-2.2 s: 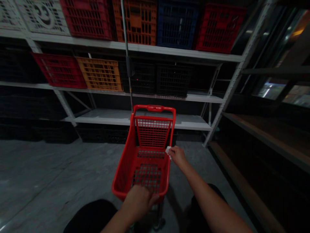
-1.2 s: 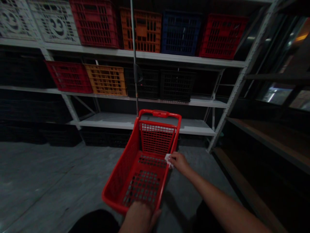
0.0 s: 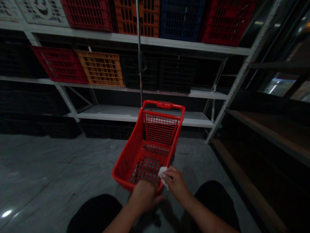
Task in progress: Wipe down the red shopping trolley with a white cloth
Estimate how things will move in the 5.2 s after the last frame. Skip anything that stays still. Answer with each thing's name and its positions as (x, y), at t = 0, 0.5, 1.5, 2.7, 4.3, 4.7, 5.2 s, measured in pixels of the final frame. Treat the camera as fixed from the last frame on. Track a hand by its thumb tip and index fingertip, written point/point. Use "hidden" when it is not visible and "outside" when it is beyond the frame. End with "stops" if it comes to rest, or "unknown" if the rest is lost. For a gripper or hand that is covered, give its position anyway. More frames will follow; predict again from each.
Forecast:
red shopping trolley: (150, 149) (149, 152) (142, 149) (143, 149) (141, 148) (140, 149) (138, 150)
white cloth: (163, 173) (177, 133) (188, 131) (199, 129) (182, 146) (197, 134) (186, 132)
left hand: (164, 196)/(155, 191) (154, 198)/(144, 196) (140, 154)/(133, 160) (139, 156)/(131, 161) (173, 139)/(167, 144) (173, 141)/(166, 147) (165, 145)/(159, 152)
right hand: (164, 174)/(160, 176) (176, 133)/(174, 134) (188, 134)/(183, 130) (201, 132)/(195, 129) (187, 148)/(184, 144) (202, 137)/(198, 132) (188, 132)/(186, 135)

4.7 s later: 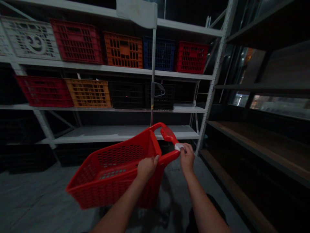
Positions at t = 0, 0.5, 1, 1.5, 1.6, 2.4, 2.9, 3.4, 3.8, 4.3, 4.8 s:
red shopping trolley: (126, 170) (124, 171) (124, 171) (124, 170) (125, 170) (132, 166) (127, 167) (124, 169) (123, 169) (122, 168) (124, 167)
white cloth: (179, 148) (169, 146) (168, 150) (172, 146) (175, 152) (173, 155) (163, 159) (155, 155) (153, 152) (146, 159) (144, 160)
left hand: (158, 157)/(153, 164) (151, 162)/(146, 171) (151, 163)/(146, 172) (150, 164)/(145, 171) (149, 164)/(145, 171) (138, 169)/(133, 179) (158, 178)/(152, 175) (160, 181)/(153, 173) (155, 182)/(150, 174) (150, 183)/(145, 172) (148, 182)/(145, 172)
right hand: (184, 149)/(180, 146) (171, 146)/(170, 149) (169, 151)/(169, 153) (175, 148)/(171, 149) (176, 154)/(173, 155) (174, 159)/(173, 156) (164, 167)/(161, 166) (162, 156)/(152, 158) (156, 150)/(150, 156) (149, 155)/(145, 163) (149, 158)/(144, 165)

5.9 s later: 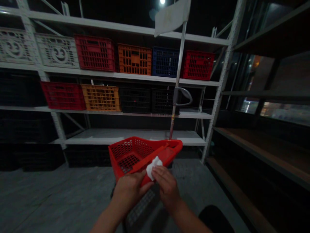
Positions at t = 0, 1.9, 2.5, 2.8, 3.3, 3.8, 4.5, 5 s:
red shopping trolley: (141, 162) (135, 166) (136, 170) (138, 170) stops
white cloth: (154, 167) (152, 153) (153, 158) (162, 165) (165, 170) (173, 153) (167, 162) (174, 164)
left hand: (151, 183)/(148, 172) (149, 167)/(140, 157) (147, 170)/(139, 158) (140, 167)/(138, 159) (138, 167)/(138, 159) (137, 168)/(136, 159) (132, 170)/(133, 161) (134, 167)/(135, 159)
right hand: (161, 178)/(152, 171) (155, 154)/(153, 157) (155, 157)/(153, 160) (165, 174)/(156, 170) (165, 178)/(160, 174) (176, 155)/(174, 154) (168, 164)/(167, 167) (177, 170)/(173, 167)

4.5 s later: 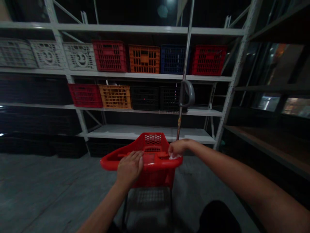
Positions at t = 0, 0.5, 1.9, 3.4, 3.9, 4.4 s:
red shopping trolley: (148, 162) (148, 161) (157, 164) (164, 169) stops
white cloth: (173, 156) (180, 158) (171, 167) hidden (146, 144) (143, 150)
left hand: (142, 160)/(143, 153) (144, 158)/(145, 152) (133, 157)/(134, 150) (131, 164)/(129, 169) (131, 167)/(128, 172) (131, 166)/(127, 172)
right hand: (175, 158)/(173, 160) (183, 163)/(178, 160) (171, 167)/(166, 163) unknown

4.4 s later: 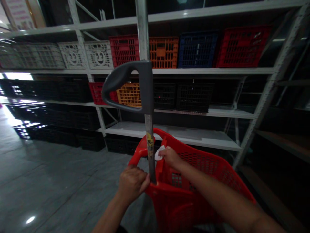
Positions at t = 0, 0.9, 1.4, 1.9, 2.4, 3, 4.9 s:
white cloth: (159, 153) (172, 179) (178, 178) (239, 186) (194, 181) (185, 181) outside
left hand: (148, 175)/(144, 181) (149, 171)/(144, 176) (151, 170)/(147, 172) (148, 169)/(144, 170) (147, 168)/(143, 170) (149, 168)/(144, 171) (195, 232)/(193, 223)
right hand: (162, 156)/(158, 157) (183, 187)/(175, 184) (186, 190)/(176, 182) (244, 194)/(235, 187) (201, 191)/(192, 183) (191, 192)/(182, 181) (201, 170)/(200, 169)

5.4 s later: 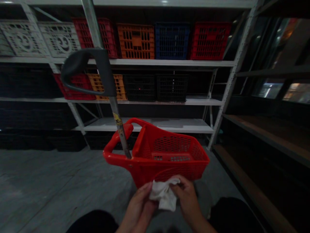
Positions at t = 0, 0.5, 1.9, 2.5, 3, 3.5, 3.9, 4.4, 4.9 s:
white cloth: (165, 194) (166, 197) (161, 208) (150, 213) (161, 196) (162, 196) (158, 205) (168, 206) (162, 200)
left hand: (153, 185)/(157, 183) (166, 194)/(163, 178) (160, 185)/(160, 188) (156, 187)/(159, 196) (144, 178)/(147, 187) (148, 184)/(151, 181) (138, 186)/(138, 187) (150, 190)/(165, 195) (149, 184)/(141, 171)
right hand: (170, 184)/(169, 184) (169, 185)/(166, 190) (177, 189)/(164, 187) (164, 186)/(161, 187) (183, 190)/(188, 199) (163, 199)/(161, 191) (174, 194)/(172, 194) (179, 180)/(175, 184) (178, 184)/(179, 166)

